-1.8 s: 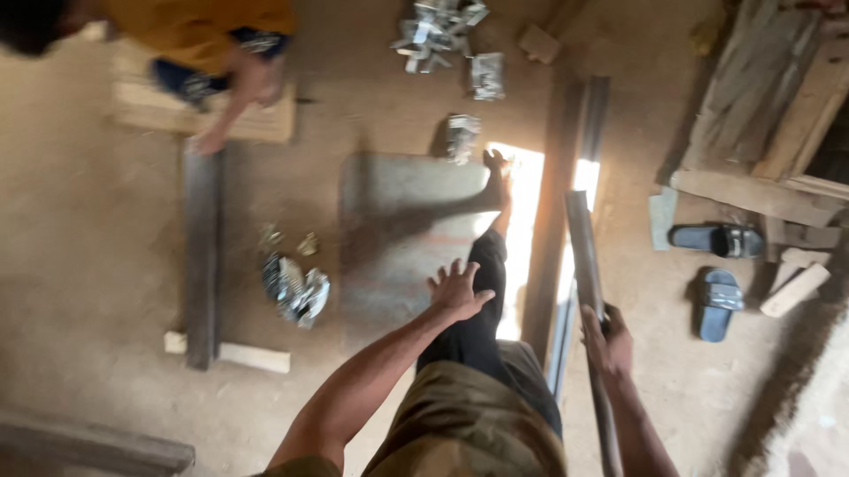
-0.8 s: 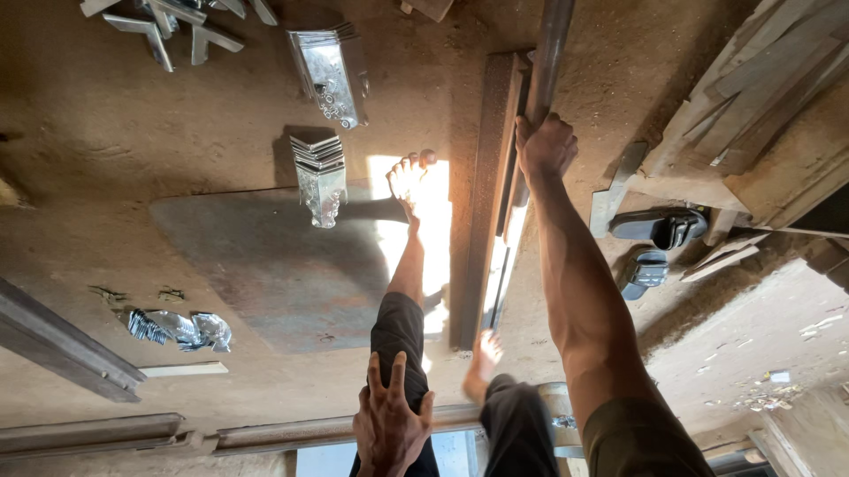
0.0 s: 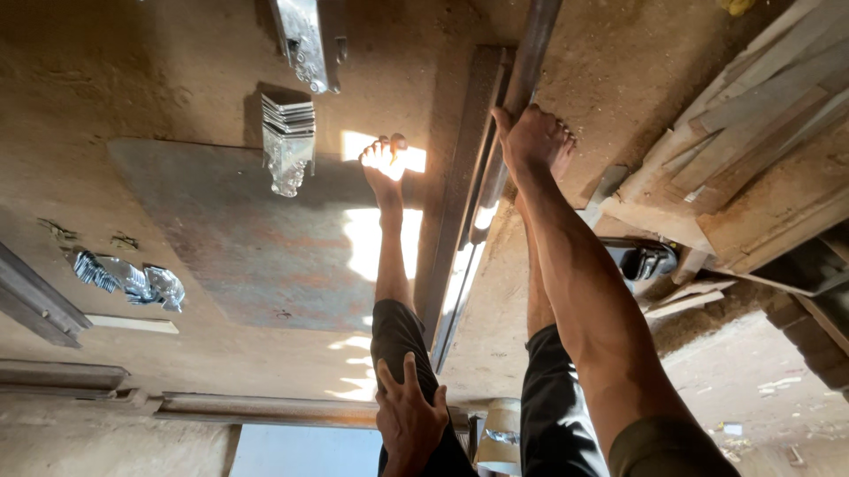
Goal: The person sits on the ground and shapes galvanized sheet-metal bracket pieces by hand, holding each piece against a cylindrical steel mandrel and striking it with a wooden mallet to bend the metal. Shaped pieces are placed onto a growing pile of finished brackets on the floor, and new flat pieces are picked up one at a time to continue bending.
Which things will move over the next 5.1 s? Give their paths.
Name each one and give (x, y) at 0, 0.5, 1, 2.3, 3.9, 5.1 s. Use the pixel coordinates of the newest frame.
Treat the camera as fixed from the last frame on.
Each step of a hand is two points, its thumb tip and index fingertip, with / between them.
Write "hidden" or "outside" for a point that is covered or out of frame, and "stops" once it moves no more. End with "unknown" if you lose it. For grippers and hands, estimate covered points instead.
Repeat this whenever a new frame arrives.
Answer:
steel pipe mandrel: (517, 106) (526, 71) stops
wooden mallet: outside outside outside outside (603, 56) (604, 61)
stack of angled metal brackets: (288, 142) (288, 142) (288, 142) (288, 142) (304, 145) outside
stack of angled metal brackets: (304, 42) (304, 42) (304, 42) (270, 53) (217, 27) (217, 27)
left hand: (443, 390)/(406, 353) (408, 195)/(364, 162) (347, 207)/(316, 174) (284, 68)/(260, 23) (304, 126)/(278, 104) outside
right hand: (494, 113)/(522, 134) (511, 136)/(556, 123) (508, 153)/(539, 143) outside (568, 62)/(592, 62) (588, 150)/(616, 143)

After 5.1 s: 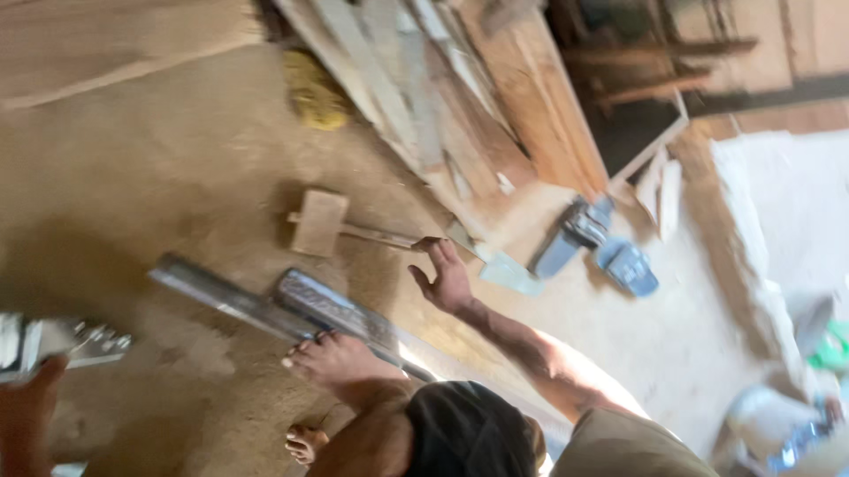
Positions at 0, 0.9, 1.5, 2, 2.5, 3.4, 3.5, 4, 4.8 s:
stack of angled metal brackets: (53, 342) (125, 328) (22, 342) stops
small flat wooden block: (650, 183) (655, 173) (632, 205) (225, 345) (120, 459) stops
left hand: (170, 335)/(110, 319) (340, 386)/(314, 363) (207, 349)/(189, 339) (280, 328)/(207, 338) outside outside outside outside (83, 315)/outside
right hand: (410, 258)/(416, 235) (628, 169)/(664, 174) (607, 237)/(605, 228) (361, 312)/(353, 302) (361, 243)/(361, 221) (361, 242)/(366, 223) (364, 243)/(367, 222) (374, 249)/(382, 249) (392, 275)/(386, 274)

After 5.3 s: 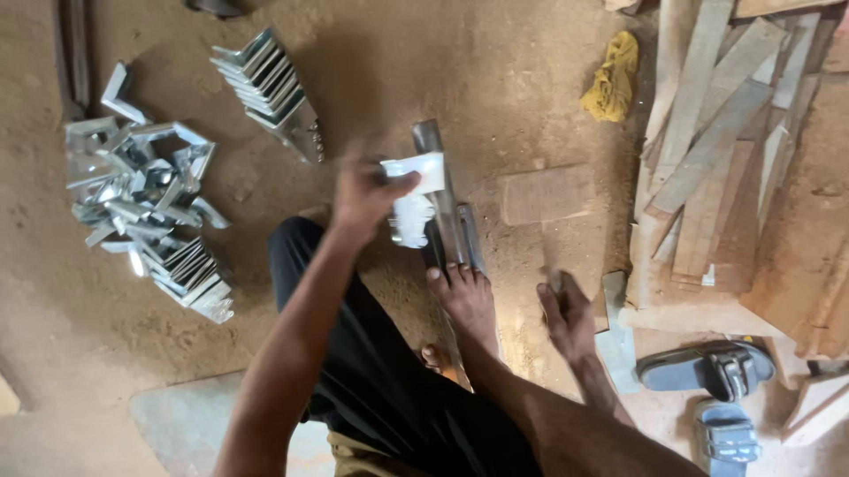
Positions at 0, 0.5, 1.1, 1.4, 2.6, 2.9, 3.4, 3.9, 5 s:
wooden mallet: (548, 203) (539, 177) (602, 167) (505, 133) (617, 146) (624, 156) (529, 141) (574, 202) (583, 240)
galvanized sheet-metal bracket piece: (413, 193) (446, 184) (448, 183) (447, 181) (442, 178) (447, 172) (446, 190) (452, 182) (425, 141)
left hand: (413, 169)/(375, 123) (379, 95)/(404, 132) (380, 100)/(406, 137) (384, 94)/(405, 131) (397, 97)/(463, 114) (406, 90)/(481, 110) (403, 109)/(429, 137) (463, 198)/(463, 173) (436, 194)/(474, 185)
right hand: (547, 283)/(545, 272) (545, 265)/(530, 277) (557, 239)/(539, 255) (536, 214)/(521, 219) (548, 196)/(531, 214) (544, 201)/(531, 203) (541, 218)/(538, 242) (558, 264)/(549, 278) (556, 280)/(550, 296)

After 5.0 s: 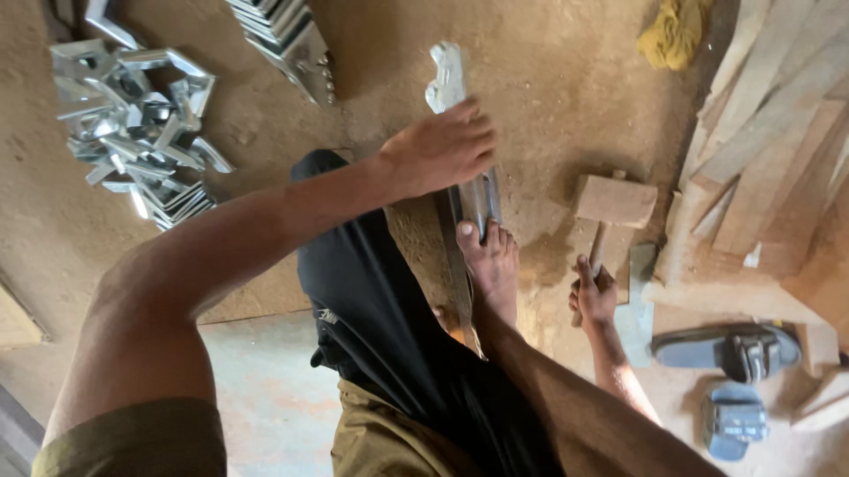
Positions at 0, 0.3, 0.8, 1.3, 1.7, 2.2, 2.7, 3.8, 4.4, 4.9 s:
wooden mallet: (614, 208) (620, 209) (705, 241) (544, 167) (608, 110) (544, 116) (547, 152) (542, 181) (714, 248) (545, 130)
galvanized sheet-metal bracket piece: (448, 86) (447, 99) (470, 109) (467, 120) stops
left hand: (457, 148)/(501, 140) (490, 152)/(464, 79) (416, 81)/(418, 92) (408, 84)/(449, 106) (427, 69)/(488, 85) (429, 69)/(497, 85) (413, 72)/(488, 93) (444, 78)/(471, 81) (433, 68)/(486, 98) (434, 58)/(484, 96)
right hand: (578, 250)/(570, 266) (586, 259)/(583, 273) (540, 253)/(539, 262) (560, 243)/(555, 265) (575, 210)/(544, 234) (558, 193)/(542, 225) (573, 227)/(554, 261) (543, 244)/(542, 264) (597, 248)/(582, 251) (551, 221)/(539, 243)

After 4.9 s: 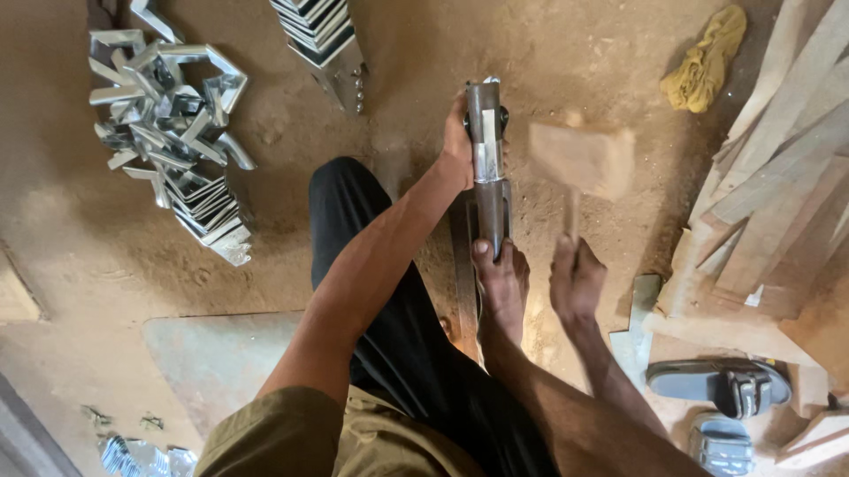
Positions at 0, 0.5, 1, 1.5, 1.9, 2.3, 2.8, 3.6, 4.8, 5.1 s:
wooden mallet: (581, 164) (659, 143) outside outside stops
galvanized sheet-metal bracket piece: (486, 136) (478, 120) (471, 136) (463, 105) (447, 30) (528, 33) outside outside outside outside
crumpled yellow cloth: (703, 62) (703, 62) (703, 62) (703, 62) (703, 62) (703, 62) (703, 62) outside outside outside
left hand: (464, 76)/(509, 118) (451, 64)/(504, 104) (446, 80)/(497, 116) (437, 52)/(482, 75) outside outside outside (359, 57)/(257, 1) (489, 120)/(474, 129) (443, 67)/(457, 111)
right hand: (564, 245)/(549, 264) (610, 215)/(605, 230) (617, 35)/(636, 6) outside outside outside (544, 106)/(569, 79) (646, 47)/outside (575, 28)/outside (544, 178)/(588, 146)

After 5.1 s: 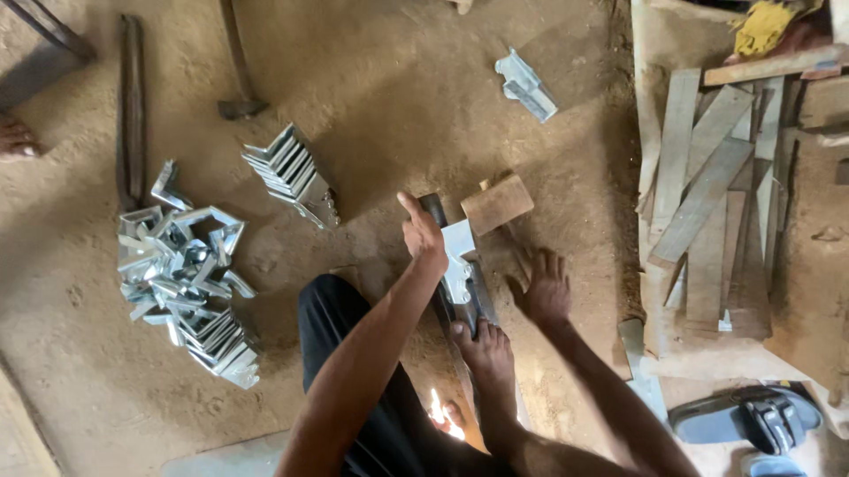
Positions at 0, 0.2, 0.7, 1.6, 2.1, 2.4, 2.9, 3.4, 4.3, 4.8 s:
wooden mallet: (500, 211) (503, 210) (544, 281) (562, 203) (499, 194) (509, 206) (566, 260) (587, 257) (507, 246) (553, 243)
galvanized sheet-metal bracket piece: (458, 258) (455, 255) (453, 256) (441, 240) (446, 229) (444, 247) (432, 221) (449, 221) (448, 222) (446, 228)
left hand: (398, 185)/(421, 212) (390, 184)/(412, 212) (388, 178)/(414, 206) (391, 160)/(460, 173) (396, 151)/(476, 162) (401, 176)/(430, 177) (457, 297)/(472, 254) (407, 203)/(407, 213) (417, 198)/(461, 209) (415, 212)/(453, 213)
right hand: (504, 254)/(533, 221) (536, 262)/(547, 254) (543, 305)/(534, 308) (532, 270)/(522, 285) (510, 259)/(504, 267) (521, 268)/(518, 294) (568, 330)/(558, 347) (557, 331)/(543, 318) (534, 303)/(535, 323) (554, 285)/(549, 315)

